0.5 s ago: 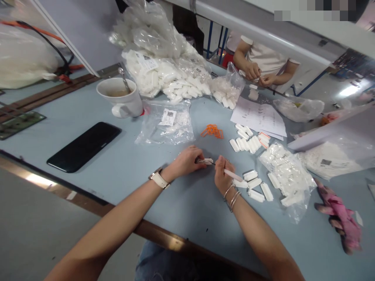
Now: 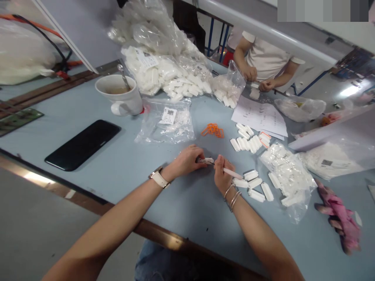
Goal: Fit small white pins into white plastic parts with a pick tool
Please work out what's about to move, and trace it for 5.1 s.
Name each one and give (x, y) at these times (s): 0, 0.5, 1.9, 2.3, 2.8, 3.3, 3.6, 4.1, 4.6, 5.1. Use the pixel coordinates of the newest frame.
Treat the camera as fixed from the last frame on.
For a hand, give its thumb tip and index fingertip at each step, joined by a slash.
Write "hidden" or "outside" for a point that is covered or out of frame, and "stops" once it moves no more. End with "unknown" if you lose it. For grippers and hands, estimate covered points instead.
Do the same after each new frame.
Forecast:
pick tool with pale pink handle: (230, 173) (225, 172) (222, 174) (229, 176) (228, 173) (221, 178) (229, 176) stops
right hand: (219, 157)/(212, 167) (214, 157)/(211, 167) (211, 157)/(209, 167) (219, 160)/(212, 168) (217, 157)/(211, 167) (212, 159)/(209, 168) (218, 160)/(213, 166) (217, 158)/(216, 160) stops

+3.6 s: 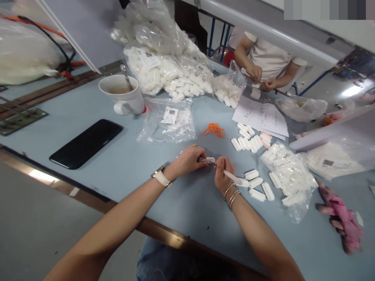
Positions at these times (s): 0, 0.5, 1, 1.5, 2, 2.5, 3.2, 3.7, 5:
pick tool with pale pink handle: (230, 176) (230, 174) (229, 176) (229, 175) (226, 174) (230, 167) (227, 156) (225, 157) (224, 158)
right hand: (219, 160)/(215, 165) (218, 158)/(217, 159) (219, 159)/(217, 159) (218, 159)/(217, 160) (215, 156)/(213, 159) (212, 157)/(215, 164) (216, 158)/(217, 156) (215, 158)/(215, 158) (213, 158)/(211, 159)

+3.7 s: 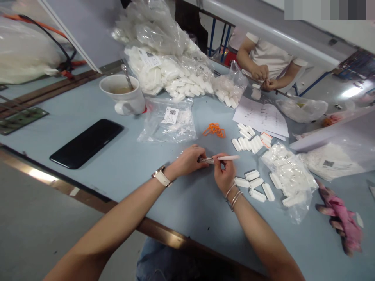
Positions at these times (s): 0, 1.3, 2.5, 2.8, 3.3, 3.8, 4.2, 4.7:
right hand: (215, 158)/(215, 158) (214, 158)/(212, 159) (212, 159)/(212, 156) (210, 159)/(207, 156) (211, 160)/(209, 159) stops

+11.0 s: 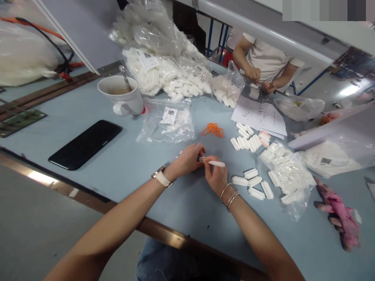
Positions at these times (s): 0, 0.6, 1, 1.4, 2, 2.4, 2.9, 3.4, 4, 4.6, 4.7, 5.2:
pick tool with pale pink handle: (215, 163) (221, 163) (225, 156) (226, 154) (228, 157) (225, 159) (224, 158) (221, 157) (223, 163) (231, 159) (233, 160) (225, 165)
right hand: (206, 162)/(202, 162) (209, 161)/(207, 162) (211, 156)/(212, 157) (212, 154)/(214, 156) (214, 156)/(215, 158) (211, 159)/(211, 160) (211, 158)/(210, 160) (209, 157)/(209, 159) (211, 161)/(208, 162) (218, 157)/(217, 158) (219, 157)/(218, 157) (220, 157)/(216, 153)

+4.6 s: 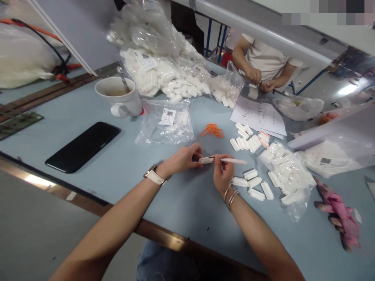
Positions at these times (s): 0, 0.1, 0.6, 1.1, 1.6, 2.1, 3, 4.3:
pick tool with pale pink handle: (231, 160) (232, 161) (224, 165) (210, 166) (224, 160) (214, 165) (233, 162) (239, 173)
white plastic part with pins: (206, 160) (206, 160) (205, 157) (219, 156) (233, 155) (248, 154) stops
white oblong plastic part: (251, 175) (251, 175) (251, 175) (251, 175) (251, 175) (251, 175) hidden (222, 174)
white oblong plastic part: (255, 182) (255, 182) (255, 182) (255, 182) (255, 182) (255, 182) hidden (230, 180)
white oblong plastic part: (256, 194) (256, 194) (256, 194) (256, 194) (256, 194) (256, 194) hidden (231, 190)
left hand: (203, 165)/(199, 156) (203, 165)/(199, 156) (200, 161)/(199, 153) (197, 150)/(195, 145) (178, 132)/(174, 130) (180, 138)/(175, 145) (179, 138)/(180, 134) (177, 138)/(175, 131)
right hand: (217, 158)/(216, 159) (218, 158)/(218, 158) (219, 158)/(215, 154) (209, 161)/(204, 155) (218, 154)/(221, 150) (211, 159)/(207, 158) (223, 156)/(224, 155) (229, 169)/(231, 167)

